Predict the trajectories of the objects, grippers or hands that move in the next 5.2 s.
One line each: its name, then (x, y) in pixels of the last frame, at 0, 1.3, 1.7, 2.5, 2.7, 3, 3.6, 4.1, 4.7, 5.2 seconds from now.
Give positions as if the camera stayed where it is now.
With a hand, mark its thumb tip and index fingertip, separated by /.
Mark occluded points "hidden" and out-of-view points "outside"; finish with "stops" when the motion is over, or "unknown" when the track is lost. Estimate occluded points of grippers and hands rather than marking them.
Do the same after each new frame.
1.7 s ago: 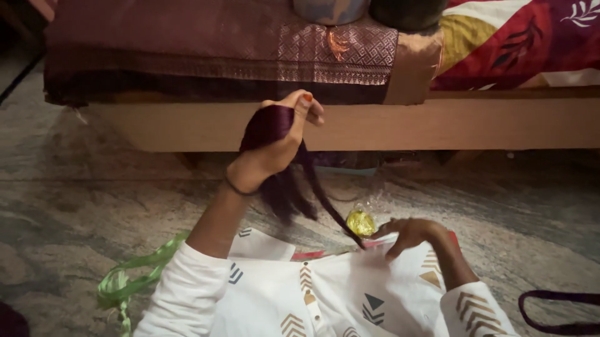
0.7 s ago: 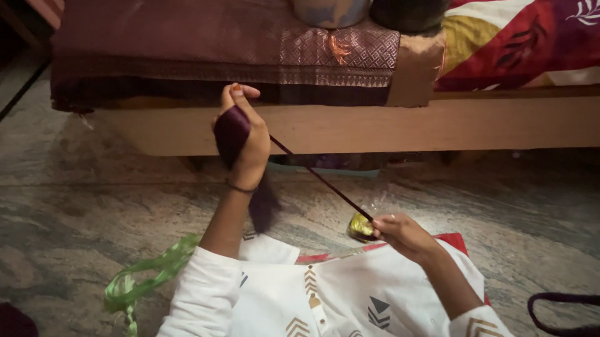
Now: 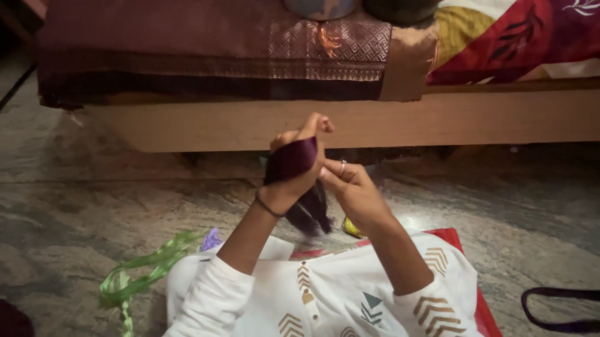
large purple thread bundle: (292, 164) hidden hidden hidden (301, 216) (317, 209) (305, 177) (305, 156) (302, 146) (302, 152)
thin purple thread section: hidden (523, 192) (539, 207) (574, 242) (564, 236) (538, 254) stops
right hand: (323, 172)/(312, 158) (599, 166)/outside unknown

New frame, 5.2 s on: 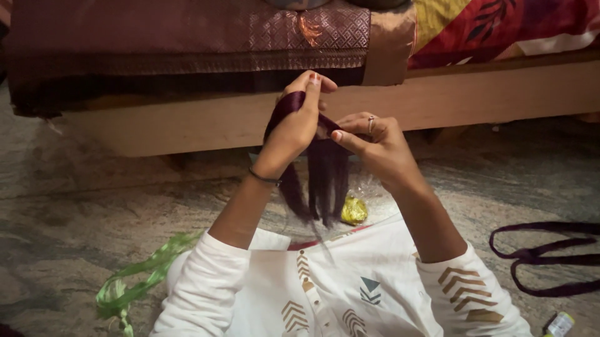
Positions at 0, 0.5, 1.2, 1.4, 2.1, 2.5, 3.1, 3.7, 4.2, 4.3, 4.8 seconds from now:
large purple thread bundle: (300, 136) (296, 128) (299, 131) (295, 129) (288, 128) (284, 127) (280, 123) stops
left hand: (315, 75)/(331, 89) (321, 74)/(334, 84) (319, 80)/(331, 91) (313, 78)/(328, 89) (303, 74)/(319, 87) (307, 78)/(322, 93) (301, 74)/(317, 87) (302, 73)/(315, 84) (303, 74)/(323, 88) (306, 74)/(325, 90) (304, 78)/(325, 93)
right hand: (335, 137)/(330, 131) (331, 134)/(326, 132) (340, 131)/(333, 124) (324, 141)/(318, 141) (315, 134)/(310, 118) (322, 123)/(318, 124) (318, 133)/(317, 131) (322, 132)/(321, 126) (326, 139)/(317, 132) (325, 141)/(316, 134) (330, 133)/(330, 133)

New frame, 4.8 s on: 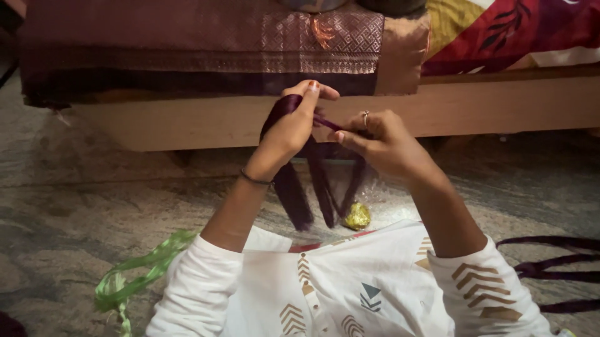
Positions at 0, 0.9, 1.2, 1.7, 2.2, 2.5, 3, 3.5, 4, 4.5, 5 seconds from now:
large purple thread bundle: (286, 124) (261, 141) (262, 145) (270, 151) (242, 151) (280, 157) (287, 140) (284, 126) (278, 124) (273, 125) (270, 125)
thin purple thread section: hidden hidden hidden hidden (334, 176) (330, 189) (331, 173) (333, 155) (340, 158) (335, 150) (335, 143)
left hand: (314, 82)/(334, 98) (295, 85)/(308, 85) (287, 110)/(307, 96) (286, 109)/(299, 94) (235, 92)/(249, 97) (296, 125)/(309, 111) (312, 90)/(320, 83) (322, 73)/(327, 81) (314, 76)/(320, 86) (301, 78)/(313, 96) (292, 83)/(309, 98)
right hand: (338, 138)/(338, 138) (379, 274)/(359, 259) (402, 181)/(402, 175) (341, 178)/(334, 181) (408, 222)/(402, 224) (407, 198)/(406, 192) (316, 155)/(315, 148) (332, 141)/(332, 139) (325, 146)/(322, 147) (324, 146)/(320, 146) (325, 143)/(324, 148)

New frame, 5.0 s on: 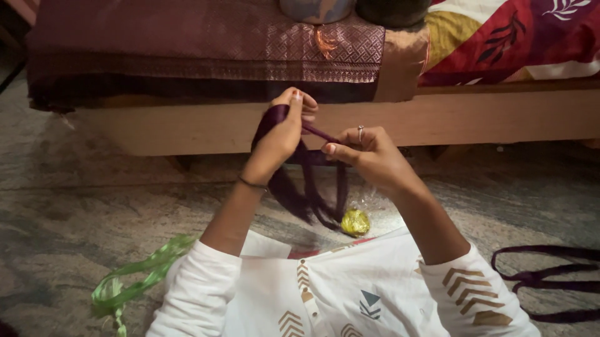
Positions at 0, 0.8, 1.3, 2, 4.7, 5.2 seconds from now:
large purple thread bundle: (274, 131) (247, 139) (284, 157) (273, 159) hidden hidden
thin purple thread section: (337, 150) (312, 194) (324, 179) (344, 202) hidden (529, 220)
left hand: (297, 90)/(313, 105) (277, 95)/(286, 104) (310, 130)/(316, 118) (293, 117)/(300, 107) unknown
right hand: (328, 150)/(327, 154) (403, 250)/(398, 247) (320, 172)/(313, 172) (416, 212)/(417, 205) unknown

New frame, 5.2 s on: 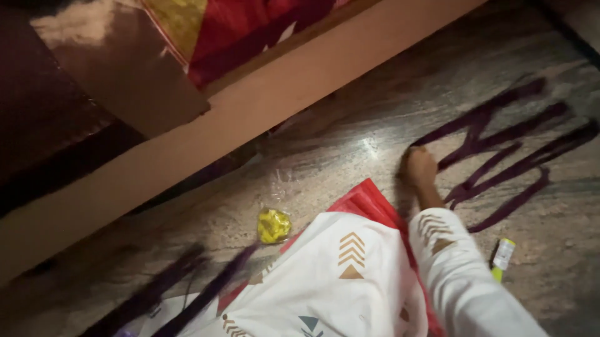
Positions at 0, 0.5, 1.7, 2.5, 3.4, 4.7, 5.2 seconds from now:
thin purple thread section: (455, 124) (443, 136) stops
right hand: (415, 153)/(416, 155) (363, 158)/(368, 152) outside outside outside outside outside

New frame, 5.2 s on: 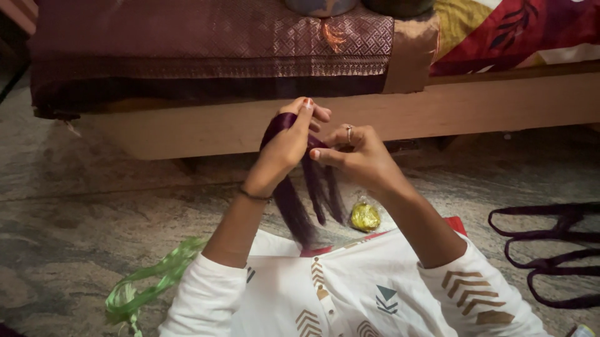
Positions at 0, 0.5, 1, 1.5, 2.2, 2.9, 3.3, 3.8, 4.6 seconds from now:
large purple thread bundle: (286, 145) (288, 142) (284, 143) (285, 145) (265, 153) (242, 138) (238, 142) (224, 137) (267, 160)
left hand: (308, 100)/(322, 117) (308, 99)/(323, 118) (303, 100)/(318, 119) (307, 100)/(322, 120) (306, 87)/(317, 108) (281, 80)/(291, 91) (256, 78)/(272, 79) (239, 78)/(254, 77) (288, 119)/(296, 113)
right hand: (315, 154)/(314, 152) (324, 152)/(322, 151) (324, 152)/(320, 155) (335, 159)/(331, 161) (352, 275)/(323, 257) (355, 296)/(330, 282) (359, 292)/(335, 275) (383, 281)/(362, 270) (300, 172)/(289, 163)

